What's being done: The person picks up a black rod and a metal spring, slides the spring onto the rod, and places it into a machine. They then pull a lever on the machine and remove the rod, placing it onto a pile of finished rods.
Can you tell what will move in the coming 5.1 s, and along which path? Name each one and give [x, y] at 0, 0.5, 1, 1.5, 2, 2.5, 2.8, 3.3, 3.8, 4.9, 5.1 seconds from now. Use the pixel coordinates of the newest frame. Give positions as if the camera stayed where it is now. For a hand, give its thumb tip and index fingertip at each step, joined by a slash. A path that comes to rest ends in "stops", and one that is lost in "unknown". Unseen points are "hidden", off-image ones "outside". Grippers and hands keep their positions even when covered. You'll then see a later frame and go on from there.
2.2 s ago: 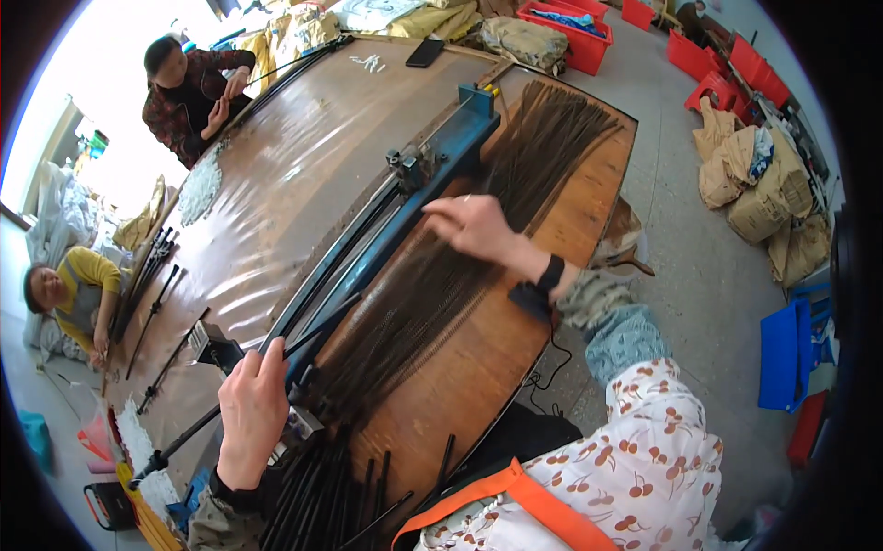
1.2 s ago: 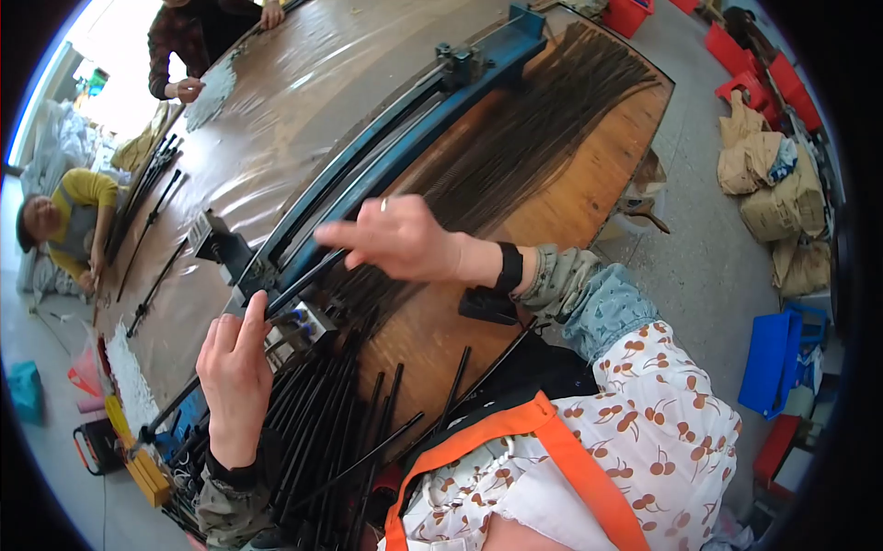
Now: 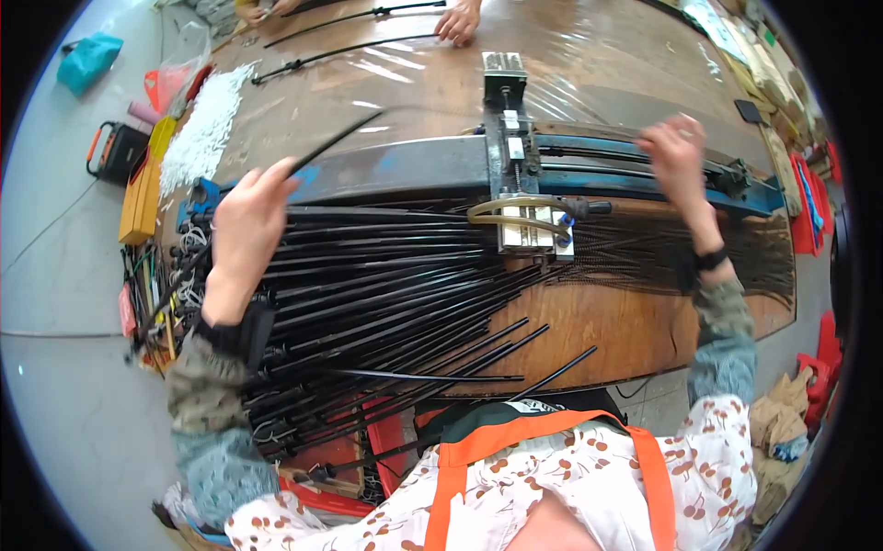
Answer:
black rod: [248, 204] [364, 148] [386, 147] [411, 147] [382, 130] [384, 145] [384, 145] [384, 145] [374, 143] [303, 123] [296, 114]
black rod: [490, 413] [490, 413] [490, 413] [490, 413] [490, 413] [467, 404] [438, 390] [351, 157] [347, 146] [333, 119] [349, 129]
long metal spring: [524, 117] [632, 153] [595, 146] hidden hidden hidden hidden hidden hidden hidden hidden
long metal spring: hidden hidden hidden hidden hidden hidden hidden hidden [680, 274] [685, 292] [685, 281]
left hand: [293, 181]/[292, 160] [469, 140]/[451, 142] [462, 143]/[448, 146] [457, 145]/[440, 149] [425, 130]/[424, 114] [532, 378]/[542, 365] [483, 366]/[497, 343] [442, 128]/[441, 118] [414, 126]/[416, 117] [378, 114]/[365, 110] [397, 116]/[382, 114]
right hand: [645, 141]/[646, 139] [706, 165]/[708, 162] [659, 204]/[656, 182] [597, 224]/[597, 207] [584, 290]/[584, 280] [591, 290]/[583, 279] [585, 292]/[571, 257] [573, 322]/[569, 288] [578, 304]/[577, 294] [582, 285]/[579, 277] [584, 283]/[580, 272]

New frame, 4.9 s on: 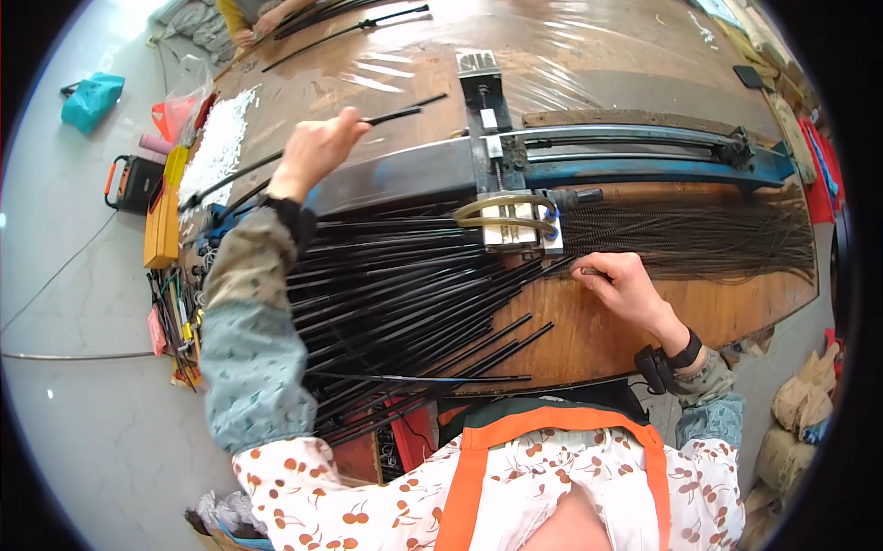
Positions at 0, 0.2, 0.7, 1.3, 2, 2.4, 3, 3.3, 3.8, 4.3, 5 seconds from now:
black rod: [297, 149] [289, 141] [337, 122] stops
black rod: [317, 145] [332, 152] [395, 245] [476, 275] [625, 162] [564, 155] [236, 151] [225, 219] [234, 230] [316, 179] [386, 158]
long metal spring: [690, 273] [688, 262] [700, 267] [701, 281] [715, 198] [687, 215] [507, 53] [519, 49] [439, 100] [629, 126] [573, 128]
left hand: [361, 132]/[348, 130] [379, 131]/[364, 132] [470, 230]/[449, 221] [512, 276]/[507, 264] [575, 160]/[594, 153] [506, 161]/[548, 136] [242, 142]/[239, 120] [234, 196]/[229, 175] [268, 200]/[264, 176] [449, 145]/[427, 151] [440, 145]/[428, 150]
right hand: [581, 276]/[577, 269] [581, 274]/[577, 263] [561, 256]/[567, 231] [575, 276]/[584, 247] [687, 187]/[706, 151] [653, 213]/[664, 178] [634, 161]/[630, 151] [467, 127]/[463, 116] [534, 108]/[527, 104] [705, 135]/[706, 130] [642, 194]/[638, 178]

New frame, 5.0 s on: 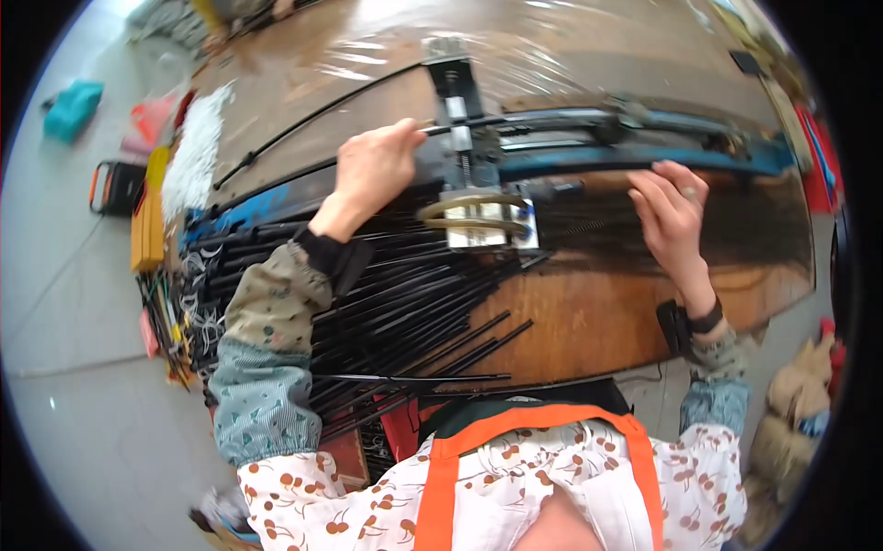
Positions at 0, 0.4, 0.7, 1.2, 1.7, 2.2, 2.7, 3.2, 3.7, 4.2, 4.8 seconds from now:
black rod: [352, 158] [386, 156] [398, 159] [327, 189] [258, 224] [200, 260] [200, 260] [200, 260] [200, 260] [200, 260] hidden
black rod: [366, 377] [366, 377] [366, 377] [368, 377] [365, 340] [362, 327] [349, 326] [312, 338] [342, 318] [345, 285] [392, 262]
left hand: [421, 135]/[408, 141] [425, 143]/[407, 149] [424, 130]/[413, 130] [461, 394]/[449, 384] [455, 343]/[453, 339] [481, 315]/[475, 308] [501, 306]/[491, 300] [466, 319]/[463, 302] [518, 291]/[521, 270] [514, 244]/[523, 216] [593, 237]/[606, 212]
right hand: [639, 191]/[635, 174] [575, 209]/[572, 191] [590, 200]/[591, 184] [572, 270]/[555, 258] [545, 321]/[538, 306] [554, 285]/[549, 270] [536, 283]/[524, 272] [556, 245]/[553, 238] [615, 219]/[616, 213] [702, 179]/[698, 159] [733, 155]/[734, 117]

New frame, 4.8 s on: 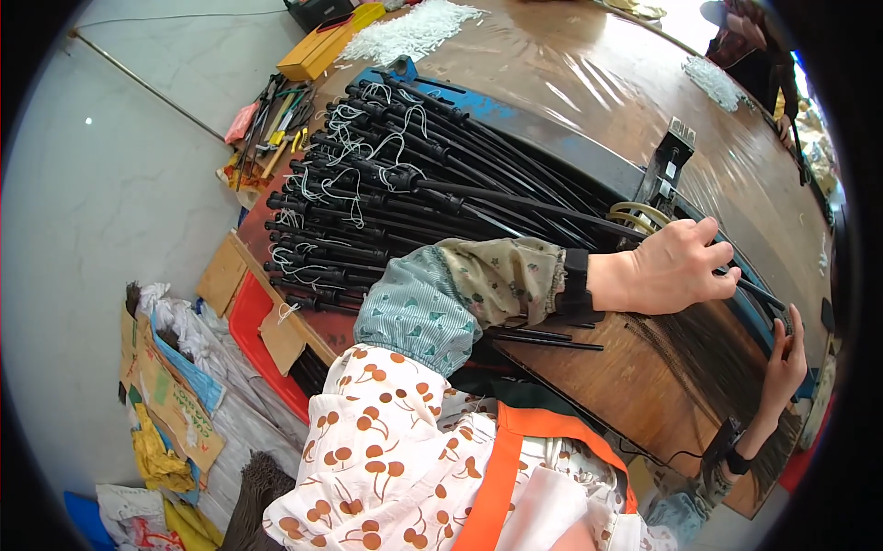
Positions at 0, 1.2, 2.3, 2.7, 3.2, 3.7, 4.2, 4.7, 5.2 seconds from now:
black rod: [579, 216] [547, 192] [544, 196] [546, 200] [533, 207] [545, 201] [581, 196] [669, 194] [705, 222]
left hand: [712, 284]/[725, 276] [406, 139]/[396, 135] [400, 144]/[394, 128] [397, 136]/[390, 133] [375, 125]/[375, 126] [385, 124]/[389, 124] [534, 158]/[552, 139] [680, 222]/[704, 227] [707, 244]/[727, 256]
right hand: [783, 329]/[797, 305] [696, 318]/[696, 321] [677, 314]/[678, 316] [673, 317]/[674, 317] [664, 319]/[664, 317] [668, 314]/[666, 315] [675, 321]/[677, 317] [729, 323]/[744, 312] [739, 362]/[769, 348]

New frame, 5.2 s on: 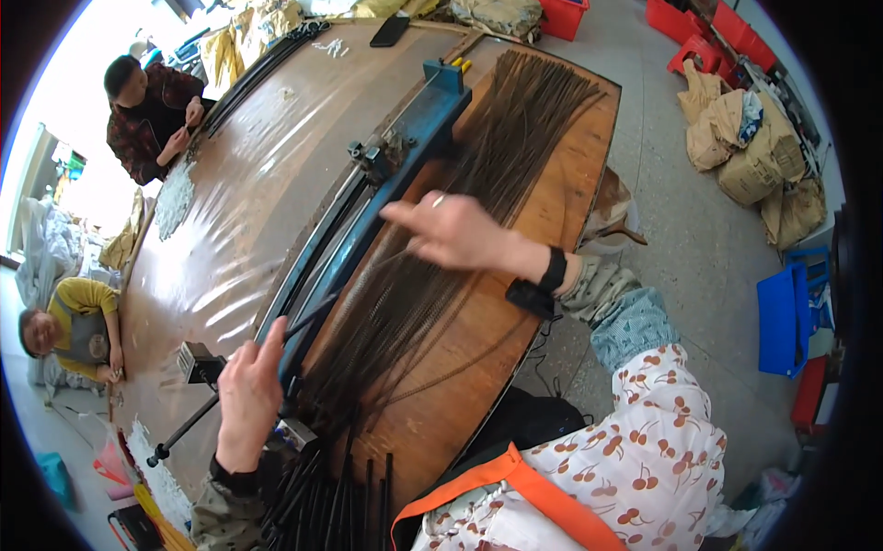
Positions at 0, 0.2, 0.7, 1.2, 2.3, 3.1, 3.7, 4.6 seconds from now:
black rod: [246, 372] [203, 390] [207, 461] [159, 524] [206, 471] [215, 451] [212, 443] hidden
long metal spring: [407, 251] [359, 257] [310, 331] [170, 303] [288, 267] [265, 325] hidden hidden
left hand: [270, 355]/[279, 321] [223, 373]/[222, 339] [214, 465]/[210, 423] [155, 507]/[138, 493] [217, 436]/[216, 428] [231, 412]/[231, 417] [227, 408]/[225, 414] [362, 454]/[353, 446]
right hand: [414, 248]/[390, 208] [390, 279]/[365, 236] [316, 343]/[292, 322] [277, 337]/[274, 331] [328, 195]/[326, 194] [327, 329]/[309, 325] [314, 364]/[299, 358] [406, 380]/[367, 379]

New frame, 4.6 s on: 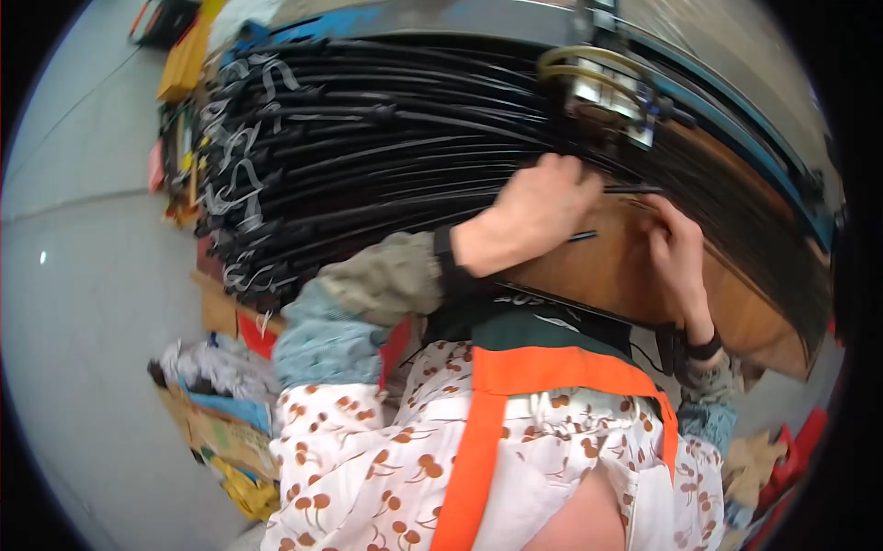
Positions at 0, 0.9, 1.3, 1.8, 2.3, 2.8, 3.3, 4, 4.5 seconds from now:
black rod: [462, 197] [486, 212] [521, 175] [660, 37] outside [497, 17] [552, 59] outside [280, 25]
long metal spring: hidden [746, 268] [728, 266] [771, 196] [751, 161] [719, 173] [711, 179] outside outside
left hand: [573, 204]/[578, 188] [526, 221]/[541, 217] [574, 201]/[579, 191] [649, 54]/[713, 73] [565, 3]/outside [462, 14]/outside [543, 68]/[570, 43] outside [299, 17]/outside
right hand: [659, 231]/[647, 186] [620, 246]/[640, 222] [630, 222]/[638, 188] [758, 179]/[783, 166] [739, 160]/[743, 141] [687, 149]/[681, 144] [689, 167]/[713, 168] [656, 25]/[646, 24] outside

